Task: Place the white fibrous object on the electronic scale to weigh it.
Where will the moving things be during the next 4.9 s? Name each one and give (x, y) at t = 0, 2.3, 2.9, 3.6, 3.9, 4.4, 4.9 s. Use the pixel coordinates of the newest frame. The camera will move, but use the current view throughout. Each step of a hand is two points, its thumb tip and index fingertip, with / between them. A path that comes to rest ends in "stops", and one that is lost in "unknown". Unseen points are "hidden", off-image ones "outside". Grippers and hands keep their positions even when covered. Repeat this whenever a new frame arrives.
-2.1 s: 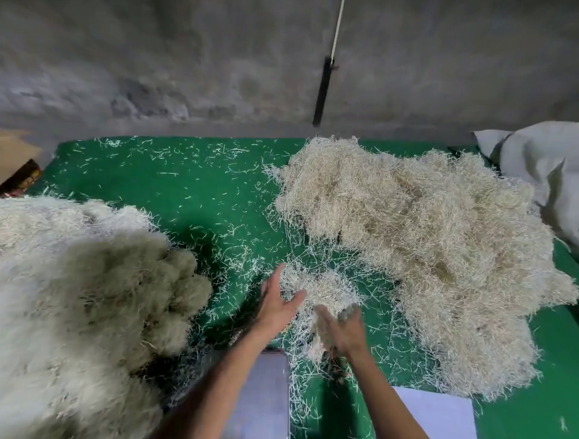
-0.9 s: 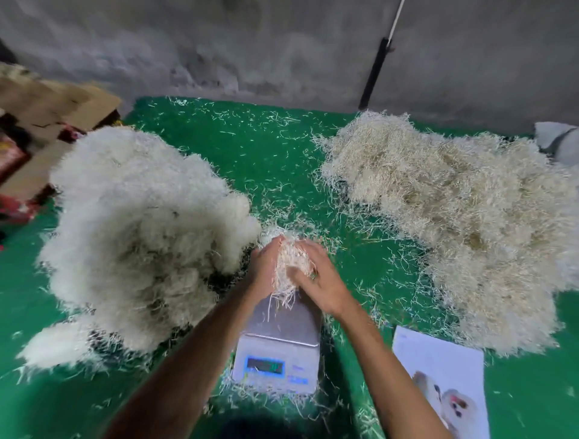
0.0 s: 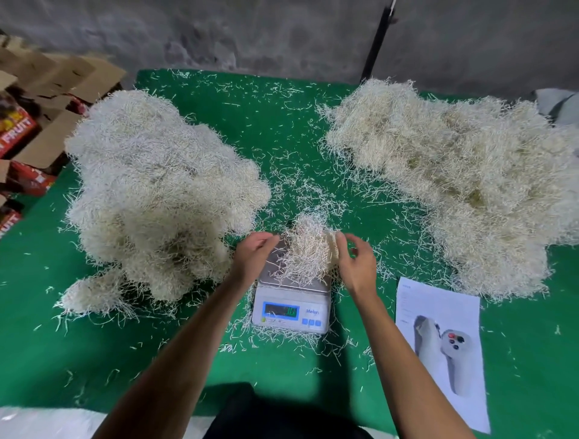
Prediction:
clump of white shredded fibers: (305, 251) (233, 177) (54, 117) hidden hidden hidden hidden
left hand: (276, 242)/(273, 239) (241, 164)/(247, 162) (51, 56)/(72, 97) (317, 170)/(309, 158) (397, 192)/(390, 176) (421, 176)/(415, 165) (455, 97)/(433, 104)
right hand: (340, 232)/(345, 233) (218, 164)/(218, 182) (177, 147)/(182, 159) (326, 182)/(330, 169) (415, 197)/(430, 186) (453, 147)/(494, 126) (410, 116)/(426, 77)

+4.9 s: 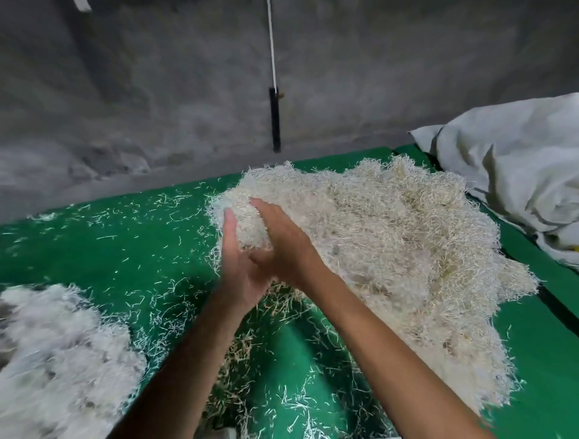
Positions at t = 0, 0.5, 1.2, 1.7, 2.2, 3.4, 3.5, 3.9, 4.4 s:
clump of white shredded fibers: (246, 222) (204, 259) (232, 284) (176, 305) (189, 290) (125, 272) (122, 275) (141, 294) (117, 301)
left hand: (279, 228)/(273, 225) (209, 297)/(189, 244) (250, 322)/(206, 255) (166, 323)/(149, 264) (186, 335)/(169, 276) (142, 301)/(129, 281) (139, 308)/(120, 288) (150, 335)/(118, 304) (85, 365)/(63, 357)
right hand: (250, 249)/(251, 199) (311, 305)/(330, 280) (255, 255)/(252, 241) (146, 389)/(214, 287) (217, 309)/(219, 273) (277, 267)/(286, 268) (305, 262)/(304, 279) (302, 291)/(316, 293) (191, 343)/(209, 326)

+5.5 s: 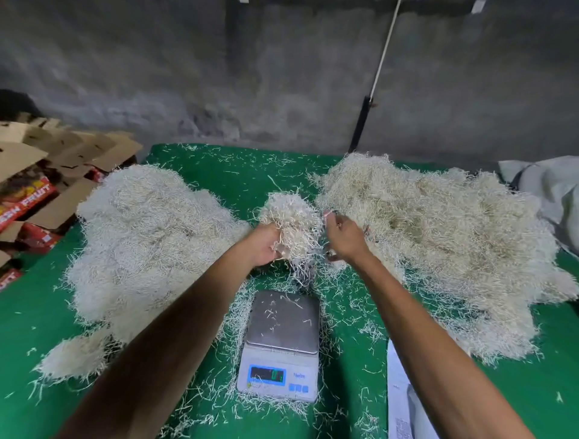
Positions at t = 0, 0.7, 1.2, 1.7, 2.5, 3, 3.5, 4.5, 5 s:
clump of white shredded fibers: (292, 228) (270, 313) (278, 312) (278, 312) (276, 268) (286, 239) (257, 236) (288, 310) (288, 310)
left hand: (279, 233)/(278, 234) (252, 304)/(249, 305) (242, 300)/(237, 296) (246, 298)/(233, 291) (285, 273)/(275, 258) (280, 232)/(274, 227) (261, 225)/(252, 233) (246, 290)/(244, 304) (251, 292)/(255, 303)
right hand: (324, 213)/(328, 224) (267, 325)/(273, 270) (309, 280)/(325, 269) (305, 286)/(332, 270) (290, 259)/(285, 258) (334, 212)/(334, 213) (342, 221)/(360, 223) (336, 279)/(330, 311) (329, 298)/(330, 319)

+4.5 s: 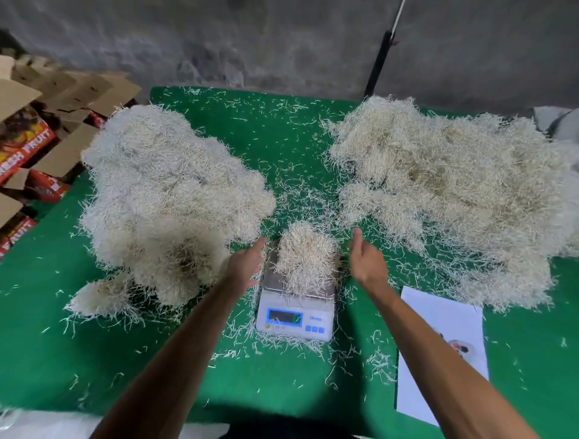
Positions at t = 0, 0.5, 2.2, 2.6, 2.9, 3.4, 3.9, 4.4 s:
clump of white shredded fibers: (306, 259) (306, 259) (269, 209) (298, 204) (277, 199) (295, 217) (301, 268) (302, 270)
left hand: (264, 238)/(261, 253) (270, 240)/(272, 251) (266, 206)/(268, 211) (290, 189)/(299, 188) (271, 186)/(281, 192) (305, 206)/(277, 205) (277, 251)/(264, 244) (262, 256)/(258, 251)
right hand: (357, 229)/(349, 260) (348, 247)/(347, 268) (368, 180)/(377, 179) (325, 206)/(327, 215) (360, 185)/(355, 188) (318, 188)/(319, 193) (332, 244)/(344, 276) (353, 243)/(351, 262)

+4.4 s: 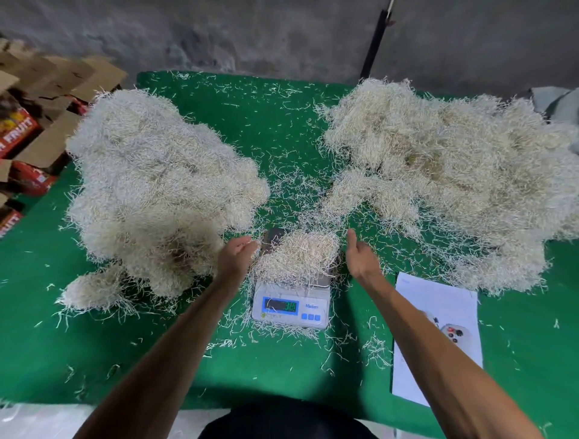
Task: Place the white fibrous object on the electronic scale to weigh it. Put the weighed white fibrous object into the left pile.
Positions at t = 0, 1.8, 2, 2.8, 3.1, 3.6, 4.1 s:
clump of white shredded fibers: (297, 258) (216, 185) (158, 162) (66, 129) hidden hidden hidden
clump of white shredded fibers: (366, 197) (366, 197) (366, 197) (366, 197) (366, 197) (366, 197) (327, 200)
right hand: (348, 229)/(347, 248) (209, 181)/(209, 164) (166, 168)/(148, 138) (171, 152)/(169, 140) (230, 163)/(233, 144) (332, 190)/(351, 169) (349, 173)/(350, 174)

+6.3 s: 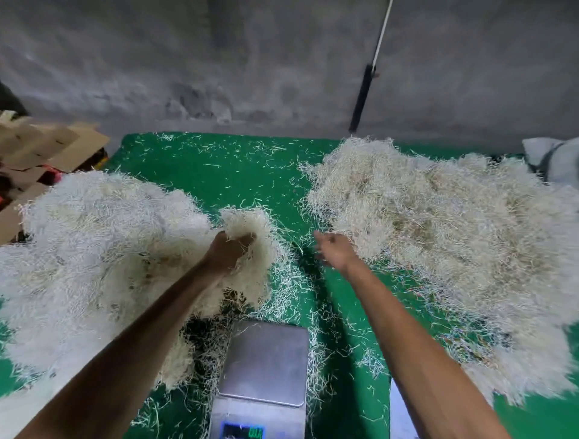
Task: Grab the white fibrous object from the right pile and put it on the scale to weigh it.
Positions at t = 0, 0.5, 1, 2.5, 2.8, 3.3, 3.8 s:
clump of white shredded fibers: (248, 249) (272, 294) (250, 356) (232, 311) (254, 285) (245, 273) (194, 282)
left hand: (252, 239)/(249, 246) (248, 290)/(239, 278) (211, 331)/(210, 347) (230, 287)/(232, 281) (248, 259)/(237, 268) (240, 265)/(220, 281) (176, 261)/(183, 272)
right hand: (311, 232)/(312, 248) (260, 292)/(292, 265) (295, 309)/(301, 319) (233, 282)/(239, 288) (270, 249)/(279, 266) (304, 233)/(301, 245) (346, 272)/(347, 274)

